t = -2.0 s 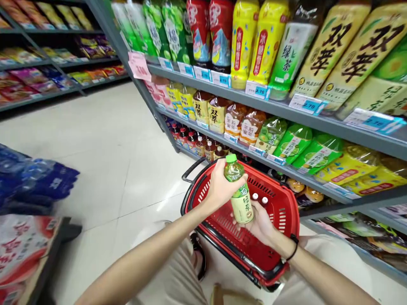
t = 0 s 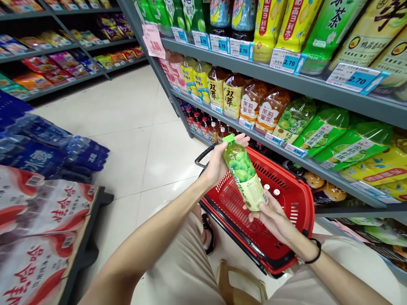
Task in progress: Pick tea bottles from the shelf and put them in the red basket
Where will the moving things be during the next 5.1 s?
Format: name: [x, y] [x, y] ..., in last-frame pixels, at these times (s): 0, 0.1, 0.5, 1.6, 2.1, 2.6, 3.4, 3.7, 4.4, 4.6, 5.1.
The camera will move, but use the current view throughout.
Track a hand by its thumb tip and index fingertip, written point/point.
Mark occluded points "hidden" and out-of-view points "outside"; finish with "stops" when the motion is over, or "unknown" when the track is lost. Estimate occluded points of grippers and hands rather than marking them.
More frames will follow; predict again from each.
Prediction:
green plum tea bottle with green cap: [245, 174] [245, 173] [244, 173] [243, 177] [247, 177] [250, 179] [247, 176] [248, 182] [237, 184] [239, 184] [240, 188]
left hand: [229, 139]/[248, 137] [225, 137]/[247, 137] [235, 147]/[236, 139] [237, 146]/[238, 150] [237, 146]/[240, 148] [249, 151]/[246, 151] [246, 155]/[248, 146] [256, 166]/[254, 160] [229, 149]/[235, 153] [237, 151]/[240, 155] [239, 154]/[238, 161]
right hand: [258, 204]/[257, 193] [257, 203]/[259, 191] [261, 199]/[260, 187] [249, 215]/[258, 188] [257, 214]/[254, 209] [248, 220]/[253, 192] [252, 205]/[256, 195] [248, 213]/[253, 195] [255, 200]/[237, 214] [252, 209]/[246, 209] [250, 211]/[249, 201]

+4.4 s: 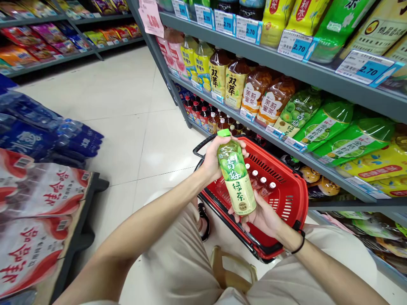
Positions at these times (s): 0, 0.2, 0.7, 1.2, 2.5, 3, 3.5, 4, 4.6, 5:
green plum tea bottle with green cap: [236, 174] [238, 174] [239, 177] [237, 175] [240, 162] [247, 163] [251, 165] [253, 164] [261, 163] [249, 163]
left hand: [231, 137]/[236, 141] [239, 140]/[241, 144] [240, 143]/[239, 150] [232, 136]/[238, 142] [234, 131]/[241, 136] [250, 143]/[246, 140] [260, 158]/[252, 147] [250, 149]/[252, 132] [245, 149]/[250, 133] [240, 138]/[247, 127]
right hand: [253, 190]/[235, 202] [250, 199]/[244, 199] [247, 201]/[247, 191] [252, 201]/[245, 202] [261, 183]/[242, 185] [253, 194]/[258, 186] [247, 195]/[263, 185] [258, 196]/[256, 185] [276, 182]/[255, 188] [266, 190]/[256, 184]

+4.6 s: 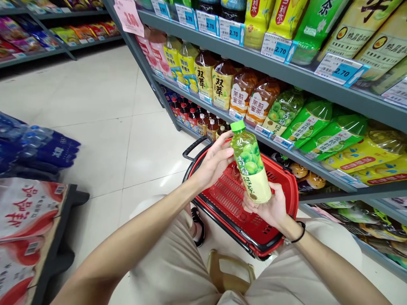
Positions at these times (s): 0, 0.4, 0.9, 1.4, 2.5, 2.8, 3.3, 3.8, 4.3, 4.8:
green plum tea bottle with green cap: [251, 163] [239, 164] [233, 167] [233, 167] [233, 169] [235, 169] [229, 170] [231, 164] [236, 167] hidden
left hand: [234, 150]/[239, 133] [228, 139]/[235, 128] [222, 134]/[230, 133] [219, 133]/[229, 134] [227, 139]/[235, 136] [234, 160]/[242, 144] [227, 145]/[230, 138] [225, 136]/[232, 133] [231, 149]/[234, 142] unknown
right hand: [266, 181]/[247, 188] [257, 189]/[247, 184] [244, 201]/[250, 179] [257, 185]/[239, 188] [242, 202]/[255, 180] [244, 197]/[258, 178] [242, 198]/[240, 177] [247, 194]/[245, 181] [243, 196]/[255, 178] [270, 201]/[269, 188]

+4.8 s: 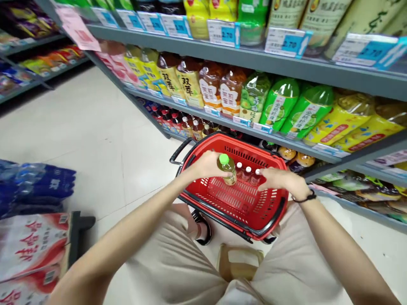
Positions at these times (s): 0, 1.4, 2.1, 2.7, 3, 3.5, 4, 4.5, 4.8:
green plum tea bottle with green cap: hidden outside [378, 9] hidden [253, 144] [229, 171] [230, 173] [230, 165] [230, 170]
right hand: [259, 188]/[257, 176] [265, 176]/[266, 172] [266, 180]/[267, 176] [261, 162]/[261, 160] [274, 141]/[249, 154] [237, 166]/[217, 191] [231, 181]/[217, 192] [234, 168]/[220, 179] [235, 171]/[219, 192]

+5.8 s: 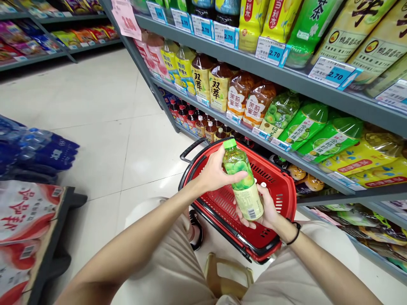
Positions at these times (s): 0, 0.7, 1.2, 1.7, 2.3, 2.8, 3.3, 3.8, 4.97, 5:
green plum tea bottle with green cap: [244, 181] [238, 174] [233, 175] [231, 168] [227, 171] [229, 172] [225, 170] [228, 171] [225, 175] [225, 174]
left hand: [248, 174]/[239, 150] [244, 162]/[237, 145] [234, 158]/[230, 139] [233, 147]/[231, 142] [220, 140]/[226, 141] [220, 140]/[224, 143] [213, 134]/[219, 136] [206, 131]/[221, 135] [200, 133]/[214, 143] [199, 133]/[214, 142]
right hand: [256, 183]/[233, 202] [248, 198]/[239, 193] [251, 192]/[229, 206] [244, 197]/[236, 190] [246, 191]/[233, 194] [241, 198]/[241, 184] [248, 186]/[230, 193] [244, 195]/[244, 181] [245, 190]/[232, 191] [244, 190]/[232, 190]

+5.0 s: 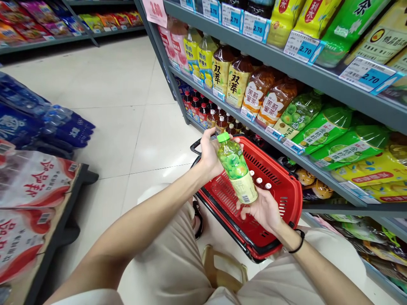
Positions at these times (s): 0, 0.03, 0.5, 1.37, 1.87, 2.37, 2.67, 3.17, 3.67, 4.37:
left hand: [218, 125]/[230, 136] [217, 124]/[230, 135] [207, 122]/[229, 130] [214, 124]/[232, 134] [207, 117]/[228, 129] [212, 120]/[236, 131] [216, 124]/[237, 133] [213, 118]/[233, 130] [217, 121]/[238, 132] [223, 130]/[238, 141]
right hand: [256, 186]/[241, 186] [255, 187]/[242, 185] [251, 192]/[256, 178] [245, 197]/[256, 179] [250, 196]/[239, 190] [245, 202]/[246, 189] [241, 202]/[256, 188] [254, 195]/[242, 189] [242, 209]/[246, 189] [243, 204]/[256, 187]

